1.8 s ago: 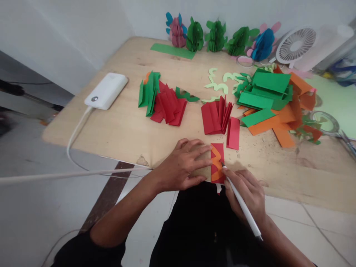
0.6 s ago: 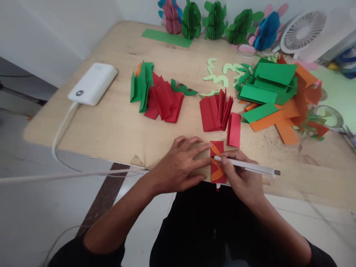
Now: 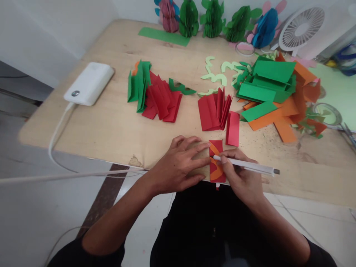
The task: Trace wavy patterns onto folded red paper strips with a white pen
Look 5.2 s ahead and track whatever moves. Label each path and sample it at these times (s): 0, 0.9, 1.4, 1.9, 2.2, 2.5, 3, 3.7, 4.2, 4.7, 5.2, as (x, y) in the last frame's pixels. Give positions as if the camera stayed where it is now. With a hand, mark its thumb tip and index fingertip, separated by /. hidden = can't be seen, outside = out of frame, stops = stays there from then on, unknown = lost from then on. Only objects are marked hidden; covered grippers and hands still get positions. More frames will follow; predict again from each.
white pen: (246, 165) (248, 166) (251, 166) (251, 166) (248, 165) (245, 164) (243, 161) (241, 201) (240, 201) (248, 187) (245, 184)
left hand: (203, 175)/(212, 162) (203, 175)/(213, 161) (203, 175)/(213, 161) (203, 176)/(211, 162) (203, 175)/(211, 161) (203, 175)/(211, 161) (203, 175)/(212, 161) (204, 176)/(210, 163) (205, 191)/(215, 177) stops
right hand: (221, 158)/(219, 159) (223, 158)/(221, 161) (227, 158)/(223, 161) (226, 157)/(223, 159) (224, 156)/(221, 157) (222, 154)/(219, 154) (219, 152)/(216, 152) (226, 180)/(219, 170) (226, 180)/(219, 171) (226, 175)/(219, 172) (224, 172)/(218, 171)

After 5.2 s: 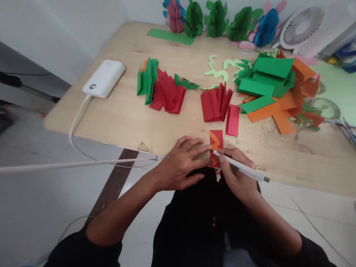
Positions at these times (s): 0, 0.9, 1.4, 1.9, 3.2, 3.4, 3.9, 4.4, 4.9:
white pen: (241, 166) (241, 167) (243, 168) (245, 170) (248, 176) stops
right hand: (222, 156)/(217, 155) (222, 156)/(217, 155) (224, 157)/(218, 154) (226, 158)/(221, 156) (228, 162)/(223, 161) (229, 161)/(223, 162) (229, 161)/(223, 161) (228, 162)/(222, 162) (226, 162)/(221, 163)

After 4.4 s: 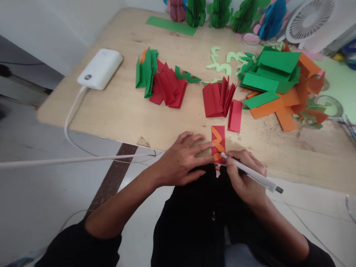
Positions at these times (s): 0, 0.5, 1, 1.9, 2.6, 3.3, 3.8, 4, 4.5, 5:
white pen: (251, 173) (250, 172) (251, 172) (249, 173) (263, 163) (249, 165) (246, 166) (246, 167) (252, 164) (273, 164)
orange wavy paper template: (218, 145) (218, 145) (218, 145) (218, 145) (218, 145) (221, 147) (222, 147) (221, 148) (231, 148) (251, 140)
left hand: (204, 171)/(214, 160) (204, 171)/(214, 161) (204, 171)/(214, 161) (202, 171)/(214, 161) (202, 170)/(214, 163) (219, 148)/(215, 145) (216, 142)/(216, 134) (215, 140)/(217, 134) (218, 139)/(219, 142) (212, 131)/(214, 125)
right hand: (230, 158)/(225, 158) (229, 158)/(224, 159) (228, 158)/(224, 159) (227, 159)/(222, 162) (236, 152)/(230, 152) (236, 151)/(230, 144) (235, 151)/(231, 141) (235, 152)/(231, 141) (237, 151)/(236, 140) (256, 147)/(256, 141)

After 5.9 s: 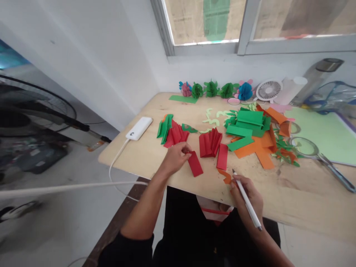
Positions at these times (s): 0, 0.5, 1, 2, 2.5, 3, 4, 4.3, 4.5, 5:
white pen: (248, 202) (247, 202) (247, 202) (246, 201) (251, 197) (239, 195) (219, 193) (215, 189) (217, 195) (218, 195)
orange wavy paper template: (226, 177) (226, 176) (225, 177) (226, 177) (230, 178) (219, 175) (208, 173) (208, 173) (209, 177) (210, 177)
folded red paper strip: (195, 164) (186, 140) (184, 135) (190, 142) hidden hidden hidden hidden hidden hidden
folded red paper strip: hidden hidden hidden hidden (208, 169) (209, 172) (209, 170) (210, 171) (211, 176) (211, 177)
left hand: (189, 155)/(190, 154) (179, 131)/(181, 126) (185, 147)/(190, 144) (182, 142)/(184, 143) (204, 182)/(205, 176) (208, 187)/(211, 178) (207, 175)/(208, 174) (207, 176)/(210, 175) (208, 182)/(212, 179) (209, 178)/(209, 179)
right hand: (232, 184)/(233, 179) (232, 184)/(233, 180) (232, 184)/(232, 180) (232, 184)/(232, 180) (233, 180)/(235, 176) (223, 179)/(224, 174) (216, 183)/(211, 172) (213, 182)/(207, 169) (215, 187)/(207, 174) (217, 187)/(209, 176)

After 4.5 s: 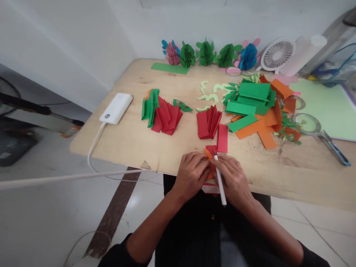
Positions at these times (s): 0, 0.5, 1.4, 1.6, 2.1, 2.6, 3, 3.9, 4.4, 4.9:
left hand: (209, 167)/(212, 164) (209, 163)/(208, 164) (209, 163)/(211, 160) (209, 163)/(210, 161) (209, 164)/(210, 161) (210, 164)/(210, 161) (210, 164)/(210, 161) (210, 165)/(211, 160) (205, 172)/(210, 160) (206, 175)/(210, 160)

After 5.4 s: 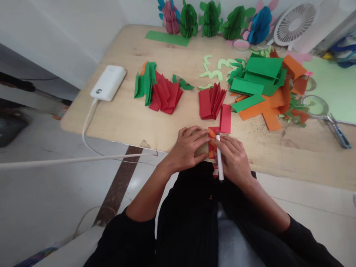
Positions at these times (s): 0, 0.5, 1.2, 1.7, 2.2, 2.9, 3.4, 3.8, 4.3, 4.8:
white pen: (220, 157) (220, 158) (221, 163) stops
right hand: (219, 152)/(210, 139) (220, 152)/(210, 139) (218, 152)/(212, 147) stops

